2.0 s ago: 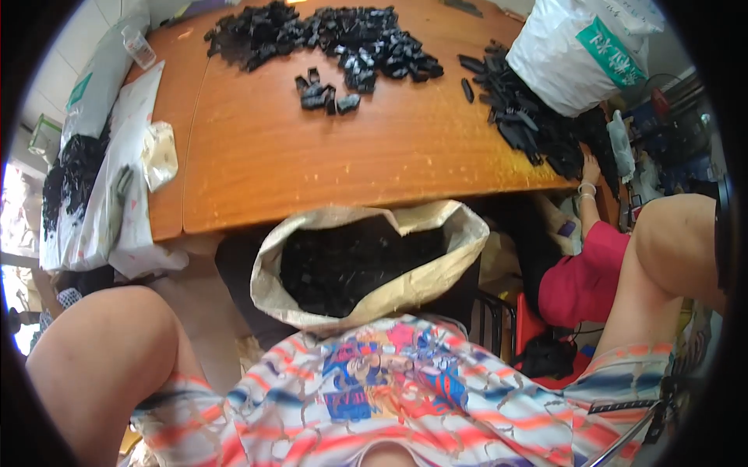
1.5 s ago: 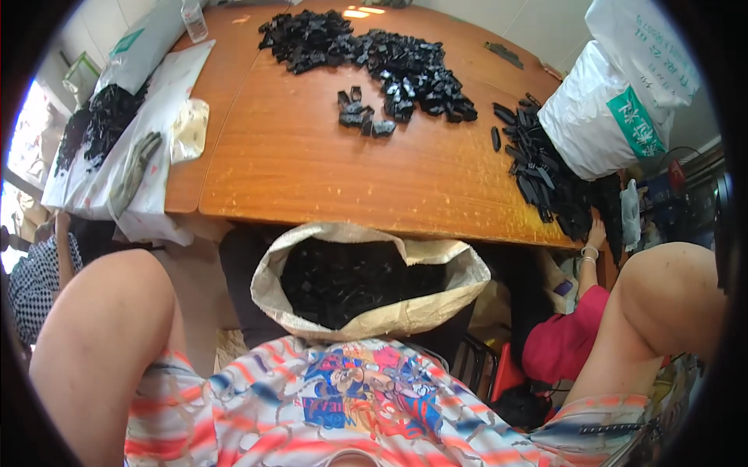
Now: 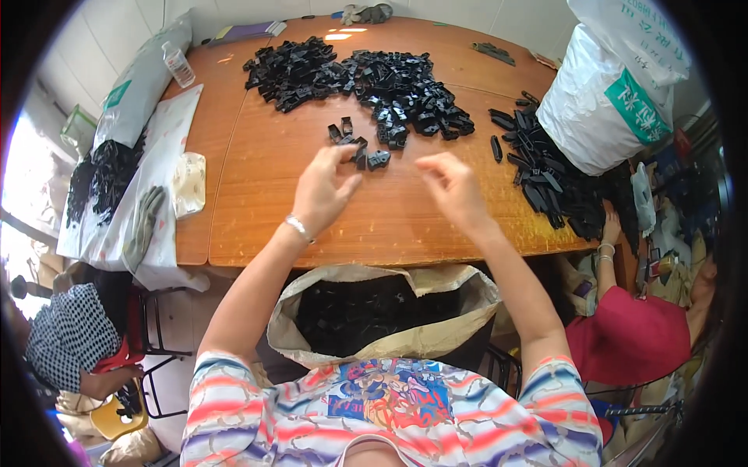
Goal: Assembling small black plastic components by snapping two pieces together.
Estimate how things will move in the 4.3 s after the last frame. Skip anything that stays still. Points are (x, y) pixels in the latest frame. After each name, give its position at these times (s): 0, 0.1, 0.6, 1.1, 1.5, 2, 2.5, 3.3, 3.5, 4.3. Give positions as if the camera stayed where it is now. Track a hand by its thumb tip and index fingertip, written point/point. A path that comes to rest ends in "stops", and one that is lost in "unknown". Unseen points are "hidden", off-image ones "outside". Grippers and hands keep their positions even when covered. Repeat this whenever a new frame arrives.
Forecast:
black plastic housing piece: (361, 158) (361, 158) (363, 161) (378, 190) (375, 189) (373, 191) (370, 192) (367, 244) hidden hidden
black plastic insert piece: hidden hidden (384, 146) (418, 172) (410, 179) (413, 182) (381, 188) (374, 235) hidden hidden
left hand: (353, 178)/(350, 150) (361, 182)/(358, 154) (360, 173)/(362, 157) (374, 184)/(374, 183) (364, 174)/(366, 172) (363, 197)/(363, 182) (365, 196)/(366, 184) (358, 164)/(363, 167) (365, 176)/(363, 175) (370, 173)/(366, 165)
right hand: (424, 172)/(419, 162) (420, 175)/(416, 166) (395, 148)/(387, 136) (420, 169)/(419, 167) (416, 165)/(417, 171) (408, 186)/(413, 177) (376, 195)/(376, 183) (372, 247)/(375, 231) (363, 293)/(364, 279) (393, 155)/(401, 148)

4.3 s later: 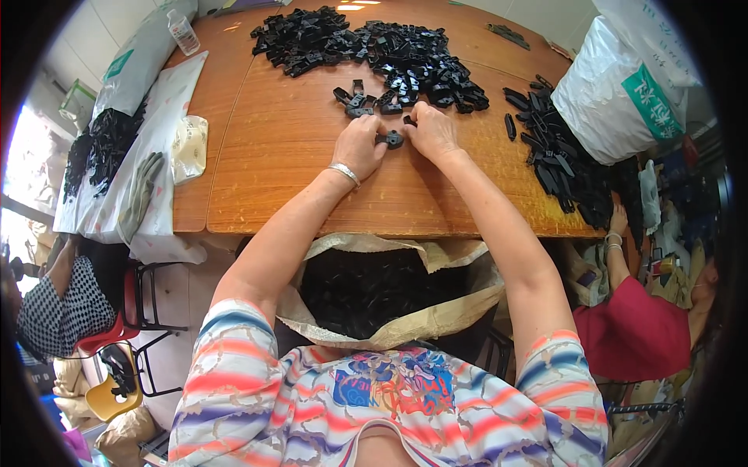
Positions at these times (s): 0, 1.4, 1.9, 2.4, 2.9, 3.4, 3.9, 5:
black plastic housing piece: (390, 139) (396, 161) (391, 160) (402, 182) hidden hidden hidden hidden
black plastic insert piece: (409, 120) (424, 156) (399, 158) (406, 178) hidden hidden hidden hidden
black plastic insert piece: hidden (421, 127) (421, 127) (421, 127) (421, 127) (418, 135) (386, 156) (389, 167)
black plastic housing piece: (356, 112) (356, 112) (356, 112) (356, 112) (371, 131) (373, 153) (380, 166) (385, 169)
black plastic housing piece: hidden (370, 102) (370, 102) (370, 102) (372, 116) (377, 132) stops
left hand: (381, 140)/(378, 132) (384, 165)/(381, 151) (385, 163)/(382, 152) (384, 143)/(376, 139) (366, 137)/(363, 125) (373, 158)/(367, 144) (377, 175)/(371, 155) (384, 161)/(373, 158)
right hand: (406, 124)/(415, 117) (421, 159)/(427, 151) (396, 163)/(399, 151) (402, 189)/(404, 175) (404, 206)/(405, 199) (418, 141)/(422, 133) (389, 163)/(392, 153) (386, 172)/(389, 159)

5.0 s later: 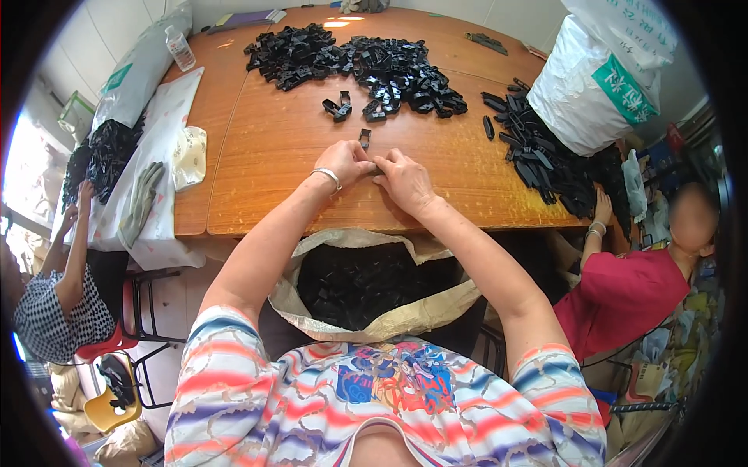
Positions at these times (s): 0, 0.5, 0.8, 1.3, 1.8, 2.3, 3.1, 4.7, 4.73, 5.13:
black plastic housing piece: (365, 139) (364, 139) (363, 156) (368, 161) (367, 161) (362, 159) (370, 167) hidden hidden hidden
black plastic insert piece: hidden hidden hidden (380, 128) (393, 143) (372, 156) (376, 166) hidden hidden hidden
black plastic housing piece: (341, 113) (341, 113) (341, 113) (341, 113) (341, 113) (341, 113) (341, 113) (352, 149) stops
left hand: (372, 166)/(361, 164) (372, 147)/(353, 136) (360, 165)/(355, 154) (362, 171)/(359, 159) (362, 169)/(358, 157) (360, 168)/(354, 157) (363, 146)/(356, 145) (346, 154)/(348, 141) stops
right hand: (374, 177)/(376, 164) (369, 281)/(361, 264) (387, 147)/(382, 143) (379, 130)/(379, 125) (397, 144)/(398, 136) (376, 159)/(373, 150) (379, 177)/(385, 168) (372, 146)/(377, 137) (367, 147)/(371, 137) (359, 148)/(358, 140)

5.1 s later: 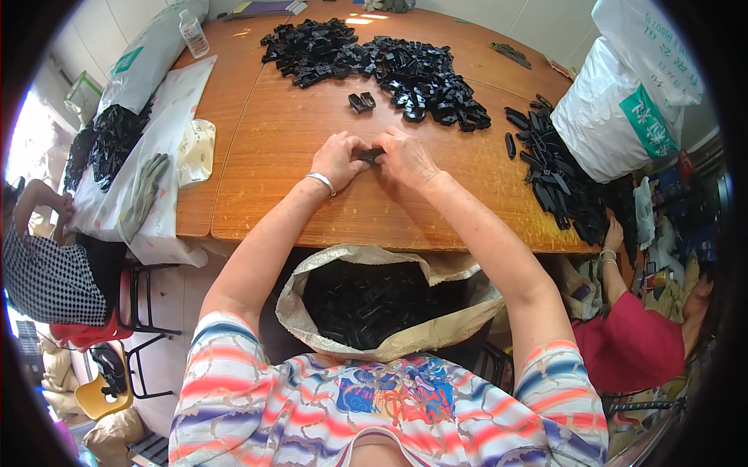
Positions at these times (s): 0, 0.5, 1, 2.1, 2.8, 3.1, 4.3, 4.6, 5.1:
black plastic housing piece: (367, 156) (367, 159) (383, 168) hidden hidden hidden hidden hidden hidden
black plastic insert piece: (374, 152) (375, 154) (387, 166) hidden hidden hidden hidden hidden hidden
black plastic housing piece: (356, 103) (356, 103) (356, 103) (394, 135) (383, 157) (385, 156) hidden hidden hidden
black plastic insert piece: hidden hidden hidden (413, 117) (387, 155) (388, 156) hidden hidden hidden
black plastic housing piece: (368, 100) (368, 100) (368, 100) (368, 100) (368, 100) (368, 100) (386, 109) (386, 141) (384, 150)
black plastic insert piece: hidden hidden hidden hidden hidden hidden hidden (407, 102) (399, 139)
left hand: (365, 165)/(363, 152) (362, 166)/(361, 154) (373, 164)/(367, 160) (375, 150)/(385, 132) (370, 163)/(370, 152) (372, 158)/(369, 152) (379, 113)/(378, 103) (378, 150)/(378, 138) (371, 157)/(372, 146)
right hand: (378, 155)/(377, 147) (379, 160)/(379, 150) (385, 173)/(387, 160) (418, 118)/(417, 114) (389, 159)/(391, 148) (385, 163)/(385, 151) (416, 123)/(413, 120) (413, 107)/(410, 105) (398, 149)/(407, 141)

